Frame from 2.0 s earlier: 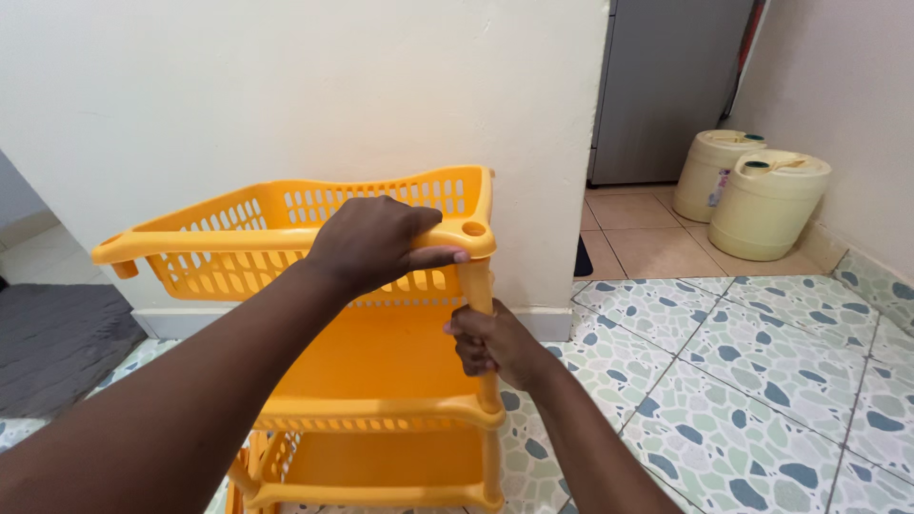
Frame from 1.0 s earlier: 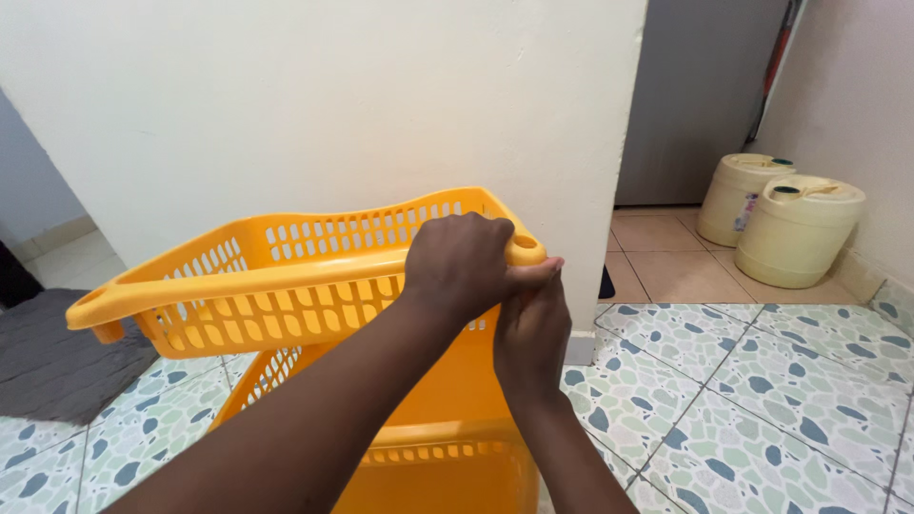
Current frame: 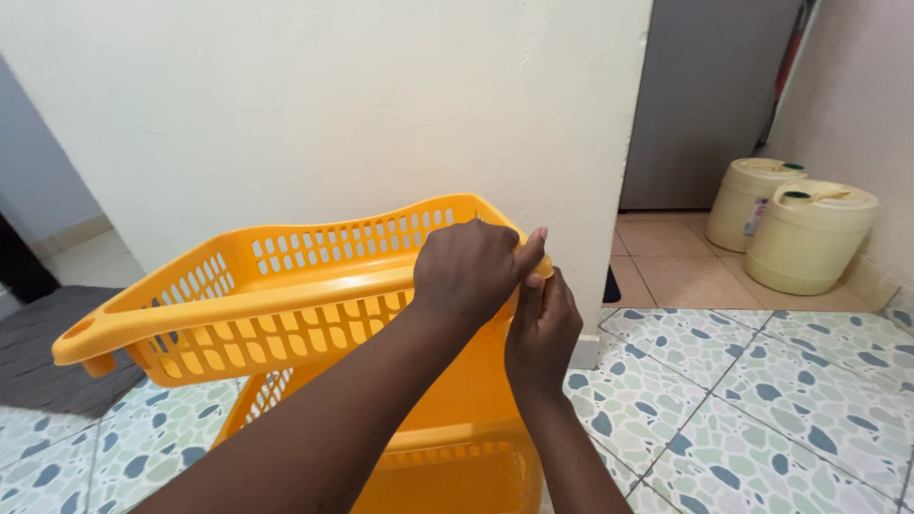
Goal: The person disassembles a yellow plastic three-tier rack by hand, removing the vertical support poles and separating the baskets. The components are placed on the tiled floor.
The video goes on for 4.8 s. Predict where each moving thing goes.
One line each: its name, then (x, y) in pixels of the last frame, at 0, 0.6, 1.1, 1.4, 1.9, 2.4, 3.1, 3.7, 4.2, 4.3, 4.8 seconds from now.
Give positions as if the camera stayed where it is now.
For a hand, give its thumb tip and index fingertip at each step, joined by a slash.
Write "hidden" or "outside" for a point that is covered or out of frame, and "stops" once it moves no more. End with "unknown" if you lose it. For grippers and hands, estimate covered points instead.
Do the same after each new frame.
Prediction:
yellow plastic basket: (307, 293) (320, 278) (326, 259) (275, 266) (283, 258) (233, 256) (264, 267) (319, 208) (288, 255) (276, 260) (264, 279)
yellow plastic pole: (531, 350) (511, 331) (503, 334) (505, 330) (514, 334) (490, 321) (514, 310) (519, 330) (506, 345) (515, 343) (515, 325)
left hand: (537, 241)/(492, 270) (519, 223)/(483, 248) (501, 207)/(476, 239) (517, 221)/(474, 248) (508, 193)/(481, 233) (460, 169)/(443, 213) (486, 165)/(477, 203) (543, 255)/(485, 228) (531, 273)/(467, 254) (535, 270)/(489, 247) (535, 228)/(473, 242)
right hand: (530, 270)/(521, 285) (508, 280)/(497, 320) (493, 281)/(483, 314) (489, 263)/(508, 264) (491, 253)/(504, 253) (479, 269)/(478, 311) (491, 270)/(499, 291) (505, 291)/(509, 311) (489, 271)/(503, 260) (497, 266)/(506, 261) (501, 246)/(511, 242)

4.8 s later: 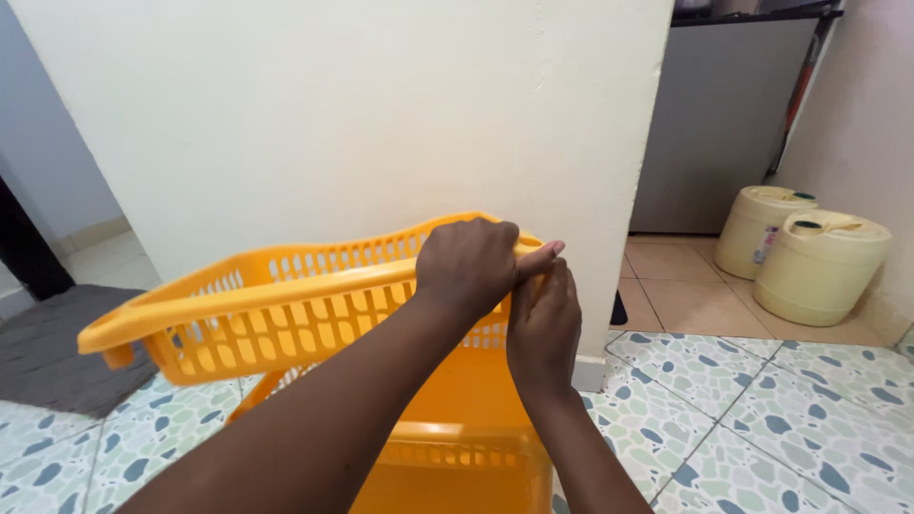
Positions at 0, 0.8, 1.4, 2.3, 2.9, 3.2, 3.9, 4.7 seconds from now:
yellow plastic basket: (314, 303) (369, 286) (286, 316) outside outside outside outside outside
yellow plastic pole: (534, 350) (544, 353) (540, 405) (487, 384) (369, 454) (256, 468) outside (245, 500)
left hand: (558, 254)/(494, 264) (572, 261)/(513, 264) (485, 213)/(440, 247) (134, 303)/(106, 299) (136, 482)/(112, 459) (146, 495)/(134, 482) (196, 513)/outside outside/(237, 507)
right hand: (523, 271)/(533, 266) (545, 285)/(557, 254) (529, 338)/(526, 331) (443, 311)/(443, 305) (340, 431)/(348, 397) (176, 495)/(181, 463) outside outside

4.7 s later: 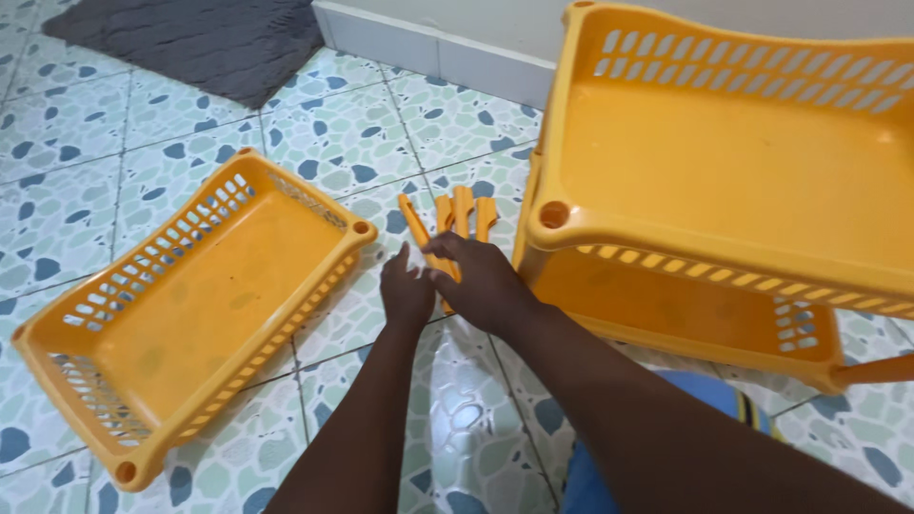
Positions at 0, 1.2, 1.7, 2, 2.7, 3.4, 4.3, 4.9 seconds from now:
yellow plastic basket: (735, 157) (751, 164) (821, 156) (871, 143) outside outside (905, 139) outside
yellow plastic basket: (678, 311) (783, 327) (834, 342) (866, 335) outside outside outside outside
yellow plastic pole: (531, 264) (606, 314) (667, 304) (706, 298) (807, 281) (831, 347) outside outside
yellow plastic pole: (874, 371) outside outside outside outside outside outside outside
left hand: (428, 269)/(404, 243) (898, 276)/(900, 237) outside (870, 170)/(802, 126) outside/(861, 122) outside/(841, 115) (858, 92)/(808, 150) outside
right hand: (431, 277)/(427, 250) outside outside outside (828, 245)/(775, 284) (869, 231)/(786, 299) (890, 239)/(896, 263) outside

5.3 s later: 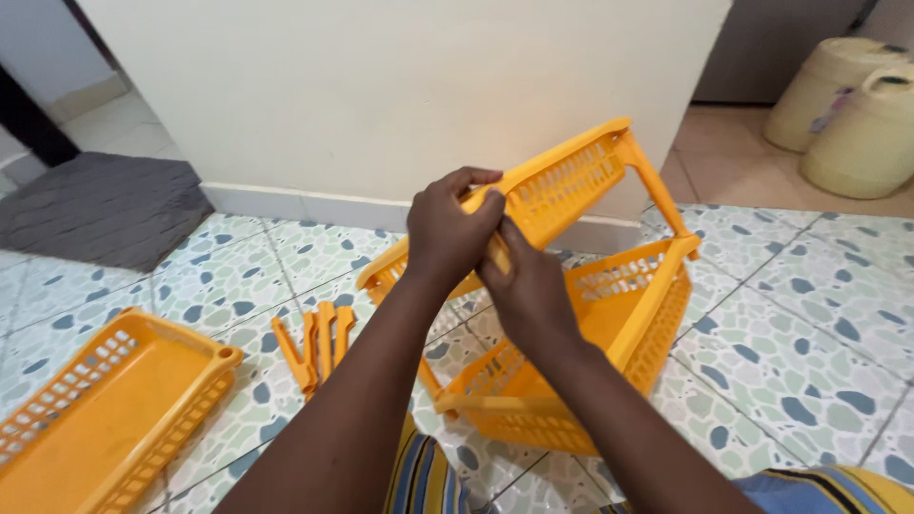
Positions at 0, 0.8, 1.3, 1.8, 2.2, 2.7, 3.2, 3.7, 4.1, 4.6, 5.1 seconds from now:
yellow plastic basket: (531, 200) (526, 200) (517, 206) (542, 214) (528, 218) (531, 216) (542, 208) (531, 209) stops
yellow plastic basket: (586, 350) (603, 334) (591, 323) (625, 341) (612, 351) (607, 342) (613, 345) (604, 341) (597, 334) (588, 337) (592, 340)
yellow plastic pole: (536, 300) (537, 298) (529, 334) (517, 329) (483, 326) (481, 314) (474, 308) (441, 285) (437, 274) (430, 269) (441, 270)
yellow plastic pole: (656, 188) (650, 174) (630, 166) (678, 186) (672, 201) (678, 194) (700, 205) (685, 212) (676, 199) (681, 211) (682, 211)
left hand: (496, 192)/(496, 176) (494, 198)/(482, 181) (479, 230)/(468, 220) (472, 228)/(467, 221) (459, 219)/(434, 217) (426, 209)/(433, 227) (480, 270)/(457, 284) (444, 247)/(450, 266) (445, 229)/(456, 253) (437, 247)/(449, 271) (444, 238)/(450, 276)
right hand: (477, 254)/(488, 219) (482, 248)/(516, 246) (478, 268)/(479, 322) (458, 286)/(482, 337) (439, 302)/(458, 323) (454, 320)/(475, 344) (458, 319)/(458, 320) (432, 369)/(460, 342) (433, 360)/(460, 338) (432, 351)/(453, 326) (433, 362)/(455, 360)

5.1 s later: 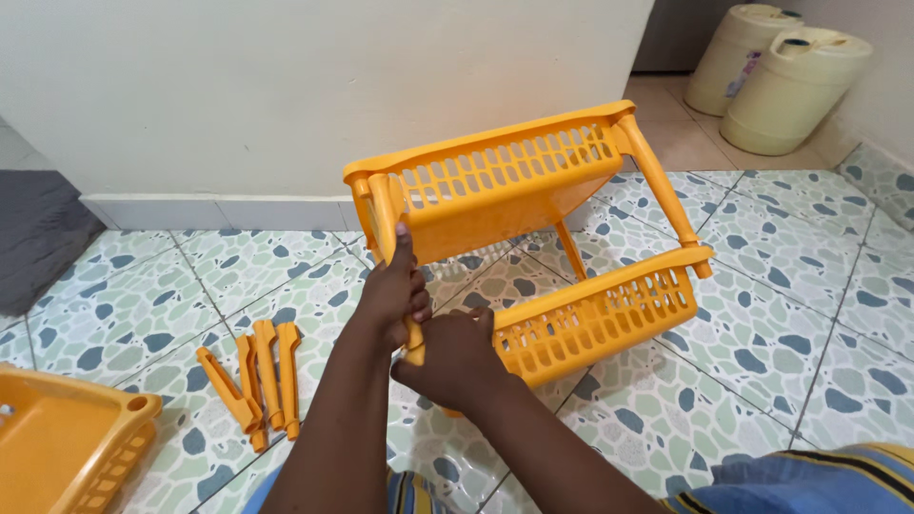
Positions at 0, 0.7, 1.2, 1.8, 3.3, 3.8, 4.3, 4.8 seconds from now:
yellow plastic basket: (493, 183) (495, 178) (468, 178) (491, 175) (446, 182) (378, 157) (378, 179) (387, 162)
yellow plastic basket: (571, 326) (558, 329) (524, 335) (543, 324) (522, 340) (493, 303) (507, 294) (508, 293)
yellow plastic pole: (398, 264) (269, 291) (278, 368) (275, 350) hidden hidden hidden hidden
yellow plastic pole: (657, 178) (648, 184) (608, 189) (644, 188) (616, 219) (569, 190) (580, 182) (575, 204)
left hand: (398, 226)/(408, 269) (285, 269)/(290, 281) (299, 357)/(291, 361) (358, 212)/(310, 194) (559, 151)/(529, 112) (559, 86)/(511, 77) (582, 74)/(523, 106) (579, 75)/(522, 97)
right hand: (398, 370)/(423, 365) (389, 368)/(414, 338) (384, 365)/(412, 342) (374, 344)/(411, 323) (600, 156)/(587, 199) (543, 112)/(537, 163) (545, 110)/(547, 140) (560, 112)/(535, 153)

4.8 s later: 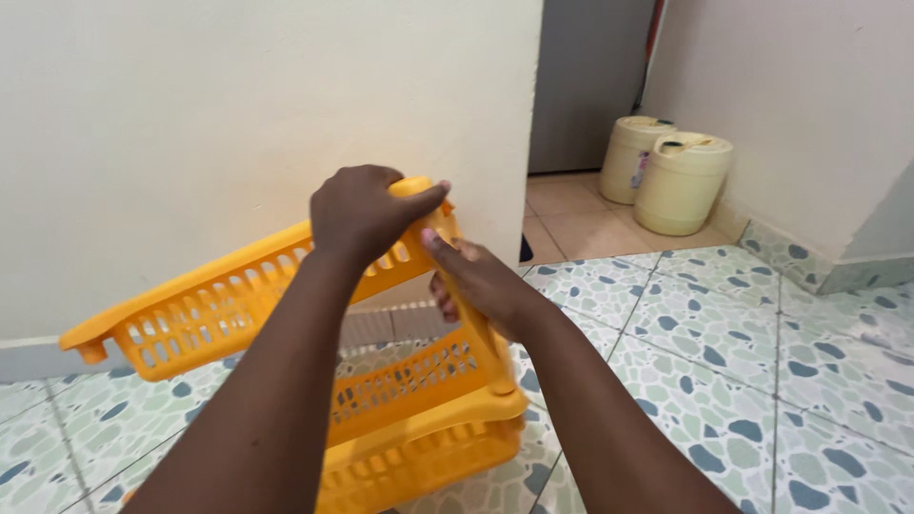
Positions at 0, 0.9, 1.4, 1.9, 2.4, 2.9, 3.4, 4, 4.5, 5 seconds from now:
yellow plastic basket: (257, 293) (245, 285) (225, 286) (219, 293) (240, 281) (251, 280) (235, 300) (255, 297) (236, 320) (330, 298)
yellow plastic basket: (407, 421) (376, 410) (368, 407) (375, 410) (374, 414) (372, 409) (395, 401) (401, 407) hidden hidden
yellow plastic pole: (470, 311) (406, 306) (408, 291) (421, 279) (421, 311) (420, 314) (450, 296) (456, 317) (427, 370) (448, 334)
left hand: (449, 190)/(405, 211) (362, 185)/(337, 210) (375, 176)/(342, 204) (381, 182)/(354, 201) (393, 188)/(361, 205) (397, 197)/(367, 212) (444, 185)/(396, 217) (456, 200)/(413, 231) (443, 237)/(398, 277) (432, 198)/(421, 215)
right hand: (435, 226)/(426, 263) (376, 239)/(394, 306) (374, 242)/(393, 300) (370, 262)/(393, 280) (378, 302)/(410, 321) (386, 324)/(417, 335) (401, 228)/(438, 217) (418, 222)/(437, 225) (411, 267)/(419, 274) (437, 209)/(437, 215)

